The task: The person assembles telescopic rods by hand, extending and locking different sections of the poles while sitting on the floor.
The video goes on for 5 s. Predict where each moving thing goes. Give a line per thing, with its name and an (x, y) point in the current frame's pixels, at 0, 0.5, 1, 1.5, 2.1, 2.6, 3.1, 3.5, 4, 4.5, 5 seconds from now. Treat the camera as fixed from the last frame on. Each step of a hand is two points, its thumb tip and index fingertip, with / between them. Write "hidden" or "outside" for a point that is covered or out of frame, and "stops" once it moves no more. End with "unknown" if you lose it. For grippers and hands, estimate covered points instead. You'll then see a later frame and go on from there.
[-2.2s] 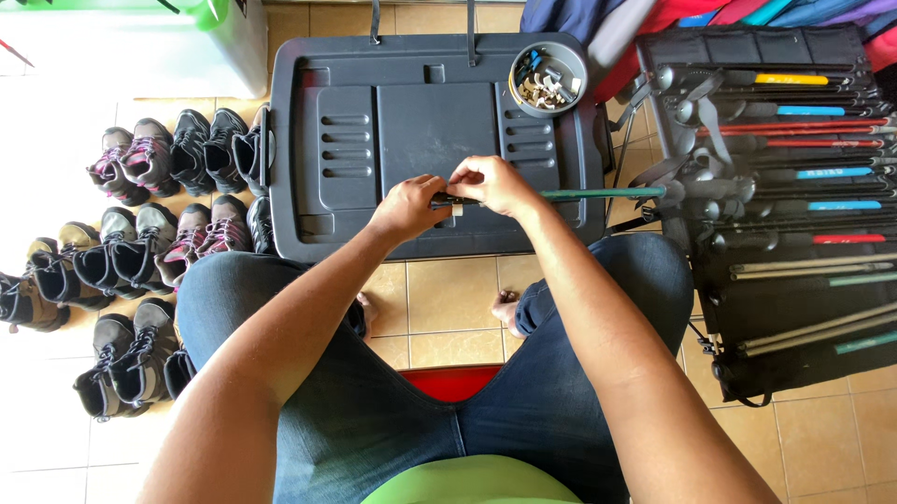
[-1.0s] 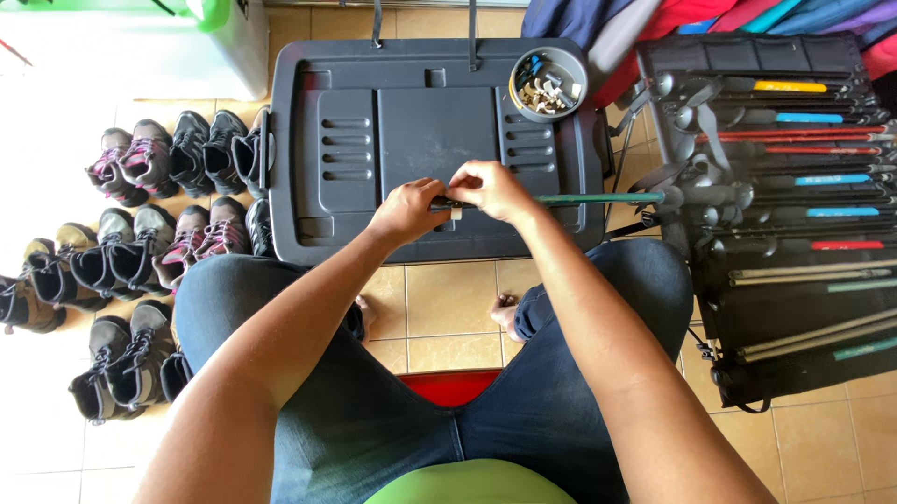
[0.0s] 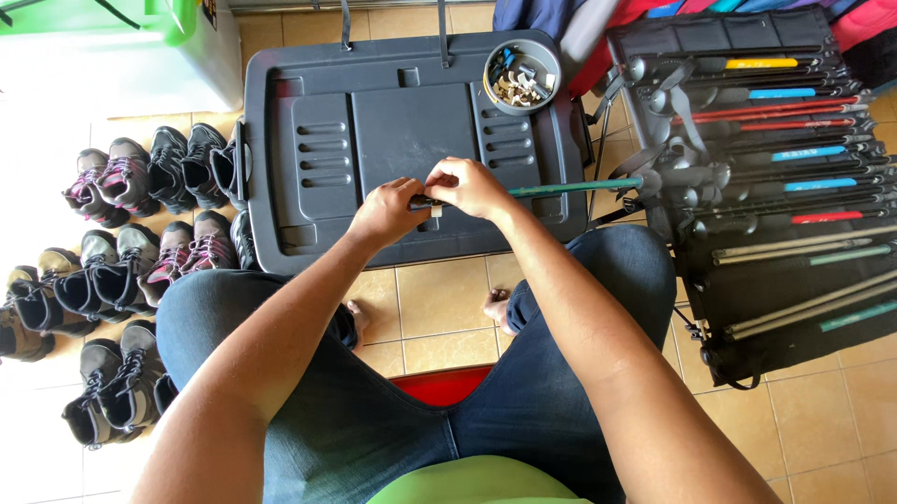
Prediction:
right hand: (425, 194)/(425, 186) (434, 189)/(433, 184) (428, 193)/(430, 188) (427, 192)/(425, 190) (428, 193)/(424, 189) (427, 196)/(431, 191) (427, 196)/(430, 193) (426, 196)/(427, 190) (426, 194)/(428, 191) (441, 200)/(437, 189) (442, 200)/(441, 195)

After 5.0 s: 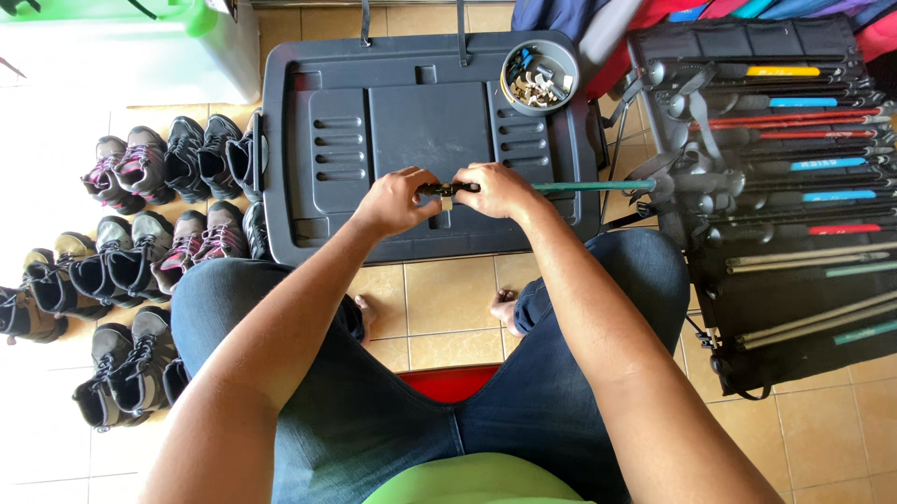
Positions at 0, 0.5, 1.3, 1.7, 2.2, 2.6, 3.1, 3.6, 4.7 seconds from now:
left hand: (444, 202)/(436, 187) (449, 211)/(438, 186) (447, 213)/(437, 188) (443, 214)/(429, 189) (446, 219)/(427, 192) (443, 222)/(423, 195) (447, 224)/(423, 198) (446, 223)/(424, 200) (444, 210)/(439, 191)
right hand: (456, 194)/(455, 189) (455, 192)/(450, 187) (453, 195)/(447, 183) (442, 216)/(457, 198) (441, 217)/(452, 201) (460, 213)/(471, 204) (450, 213)/(474, 209) (450, 213)/(474, 214) (451, 215)/(467, 208)

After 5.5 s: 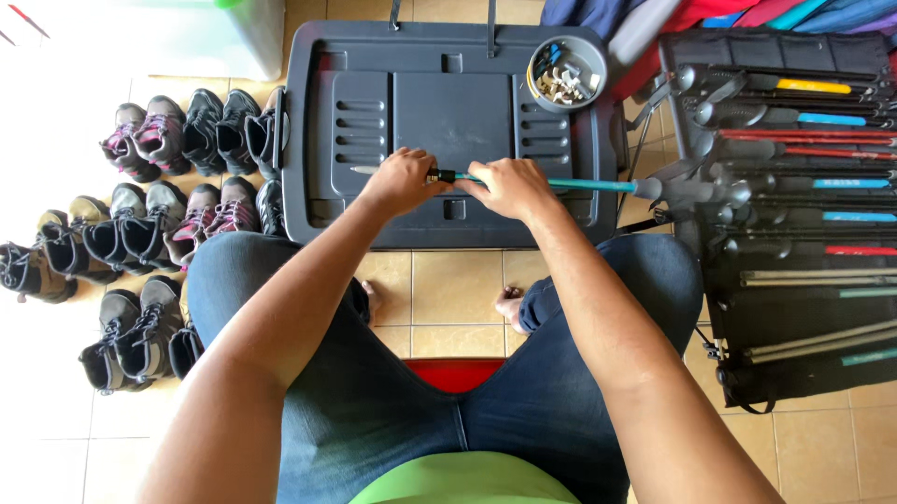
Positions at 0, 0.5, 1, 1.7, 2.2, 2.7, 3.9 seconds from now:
teal trekking pole: (549, 182) (487, 168) (448, 164) (354, 127) (326, 139) (319, 140) (321, 131)
left hand: (449, 188)/(432, 173) (406, 168)/(397, 152) (373, 150)/(370, 132) (356, 138)/(345, 122) (331, 155)/(323, 150) (323, 145)/(314, 130) (330, 152)/(316, 141)
right hand: (461, 184)/(476, 181) (492, 178)/(495, 166) (480, 184)/(481, 175) (355, 169)/(359, 153) (342, 181)/(347, 170) (363, 222)/(363, 215) (514, 168)/(514, 169)

